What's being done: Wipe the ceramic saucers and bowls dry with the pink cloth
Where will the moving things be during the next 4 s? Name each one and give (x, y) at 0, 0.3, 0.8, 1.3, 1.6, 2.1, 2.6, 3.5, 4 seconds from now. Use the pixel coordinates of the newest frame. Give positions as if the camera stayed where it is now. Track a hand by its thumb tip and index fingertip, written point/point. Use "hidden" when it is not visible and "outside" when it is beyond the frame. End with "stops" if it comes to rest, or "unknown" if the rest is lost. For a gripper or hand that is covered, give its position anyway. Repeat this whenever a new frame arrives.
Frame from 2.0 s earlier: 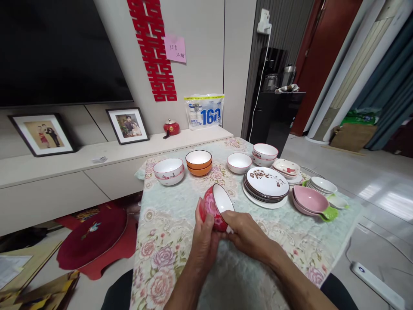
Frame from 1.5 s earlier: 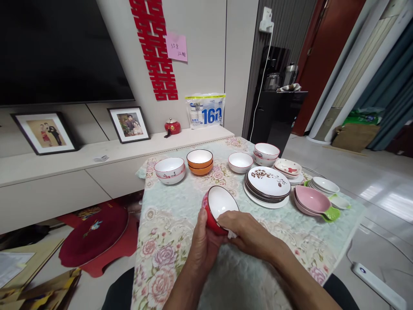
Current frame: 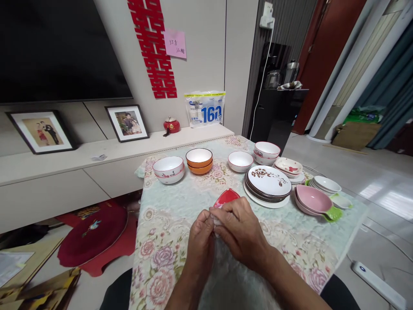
red floral bowl with white interior: (226, 203) (236, 221) (227, 228) (236, 221) (240, 228) (217, 226) (216, 211) (221, 208) (236, 224)
pale pink cloth: (216, 220) (244, 200) (226, 217) (245, 210) (255, 206) (223, 219) (233, 205) (228, 217) (258, 208)
left hand: (217, 215)/(217, 219) (221, 218)/(219, 232) (220, 218)/(219, 231) (212, 215)/(220, 220) (230, 227)/(228, 232) (236, 230)/(228, 230) (217, 215)/(215, 214) (224, 220)/(221, 221) (221, 223)/(224, 227)
right hand: (219, 223)/(209, 211) (245, 192)/(237, 186) (229, 209)/(220, 200) unknown

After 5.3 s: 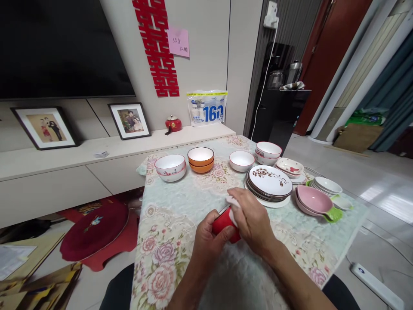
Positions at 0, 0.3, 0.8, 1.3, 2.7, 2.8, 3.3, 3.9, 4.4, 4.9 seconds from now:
red floral bowl with white interior: (226, 224) (238, 222) (221, 226) (236, 223) (237, 235) (238, 237) (224, 244) (221, 239) (224, 228) (218, 224)
pale pink cloth: (232, 205) (254, 203) (225, 212) (259, 212) (256, 217) (257, 217) (227, 224) (224, 215) (233, 200) (231, 213)
left hand: (234, 228)/(224, 229) (232, 229)/(225, 230) (236, 230)/(228, 228) (226, 228)/(225, 220) (227, 239)/(227, 238) (229, 239)/(228, 240) (234, 244)/(225, 252) (225, 237)/(224, 239) (220, 233)/(220, 231) (217, 231)/(221, 223)
right hand: (237, 206)/(228, 194) (249, 190)/(239, 188) (233, 215)/(221, 202) (250, 193)/(244, 191) (247, 199)/(242, 200) (247, 198)/(241, 200) (232, 221)/(222, 216) (228, 214)/(219, 203) (233, 192)/(225, 193) (234, 218)/(231, 198)

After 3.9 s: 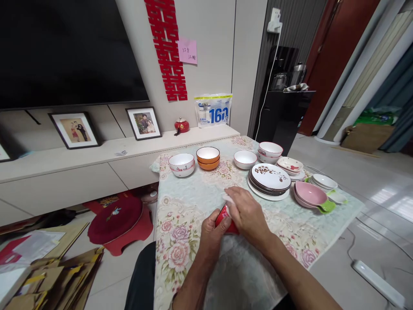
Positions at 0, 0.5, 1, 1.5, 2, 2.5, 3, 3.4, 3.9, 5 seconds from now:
red floral bowl with white interior: (226, 220) (229, 211) (224, 207) (215, 206) (217, 206) (218, 206) (225, 209) (225, 215) (233, 214) (232, 215)
pale pink cloth: (228, 201) (236, 190) (234, 200) (232, 205) (230, 216) (230, 216) (238, 203) (236, 208) (249, 204) (244, 199)
left hand: (230, 218)/(229, 220) (225, 214)/(225, 214) (223, 212)/(226, 207) (206, 204)/(212, 196) (206, 204)/(212, 195) (209, 205)/(216, 199) (221, 211)/(225, 205) (229, 216)/(231, 214) (228, 218)/(229, 220) (232, 222)/(228, 219)
right hand: (232, 200)/(225, 192) (237, 184)/(230, 185) (237, 205)/(234, 188) (235, 205)/(231, 195) (232, 209)/(227, 205) (235, 213)/(231, 207) (237, 192)/(232, 188) (239, 206)/(233, 194) (241, 188)/(235, 189) (240, 185)/(235, 188)

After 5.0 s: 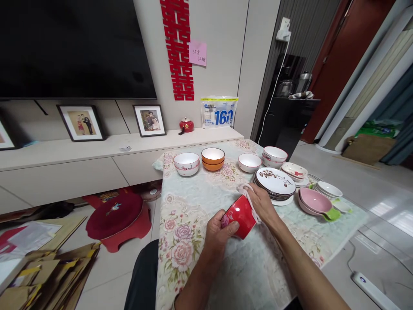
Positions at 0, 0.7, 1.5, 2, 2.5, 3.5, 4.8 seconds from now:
pale pink cloth: (250, 201) (245, 205) (243, 207) (252, 207) (258, 206) (247, 201) (247, 204)
left hand: (239, 223)/(234, 221) (238, 222)/(235, 218) (235, 218)/(232, 212) (230, 219)/(229, 211) (230, 217)/(233, 213) (233, 218)/(229, 217) (234, 220)/(229, 221)
right hand: (246, 187)/(241, 190) (244, 193)/(236, 190) (241, 198)/(236, 190) (240, 187)/(238, 194) stops

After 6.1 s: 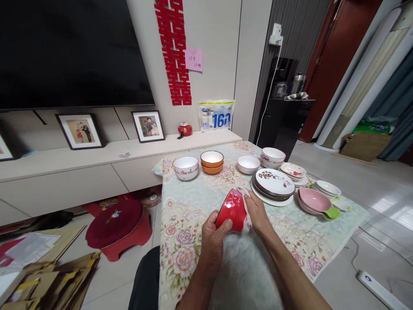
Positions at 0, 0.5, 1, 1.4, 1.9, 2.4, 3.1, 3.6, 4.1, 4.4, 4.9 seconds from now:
red floral bowl with white interior: (232, 211) (230, 219) (235, 215) (241, 221) (239, 220) (236, 220) (235, 215) (238, 218) (237, 205) (233, 208) (229, 209)
pale pink cloth: (247, 211) (239, 211) (250, 210) (259, 209) (222, 213) (243, 196) (256, 217) (267, 230) (246, 221) (236, 235) (236, 221)
left hand: (231, 220)/(229, 217) (233, 222)/(231, 220) (225, 219)/(228, 207) (232, 221)/(235, 215) (240, 229)/(234, 225) (237, 225)/(234, 223) (229, 218)/(230, 207) (218, 210)/(223, 202) (222, 209)/(226, 200) (224, 211)/(225, 203) (224, 211)/(224, 200)
right hand: (246, 196)/(238, 189) (234, 198)/(228, 190) unknown

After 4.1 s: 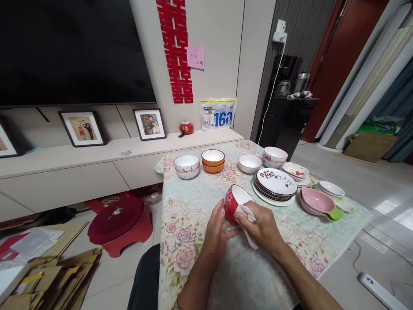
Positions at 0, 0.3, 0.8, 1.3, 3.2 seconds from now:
red floral bowl with white interior: (238, 204) (234, 207) (230, 207) (236, 207) (226, 207)
pale pink cloth: (247, 220) (237, 235) (237, 220) (232, 225) (230, 226)
left hand: (222, 208)/(227, 199) (225, 210)/(226, 202) (224, 210)/(225, 198) (224, 211)/(221, 197) (222, 211)/(212, 199)
right hand: (237, 213)/(241, 220) (229, 224)/(231, 225) (237, 208)/(231, 200) (225, 224)/(219, 202) (230, 231)/(220, 226)

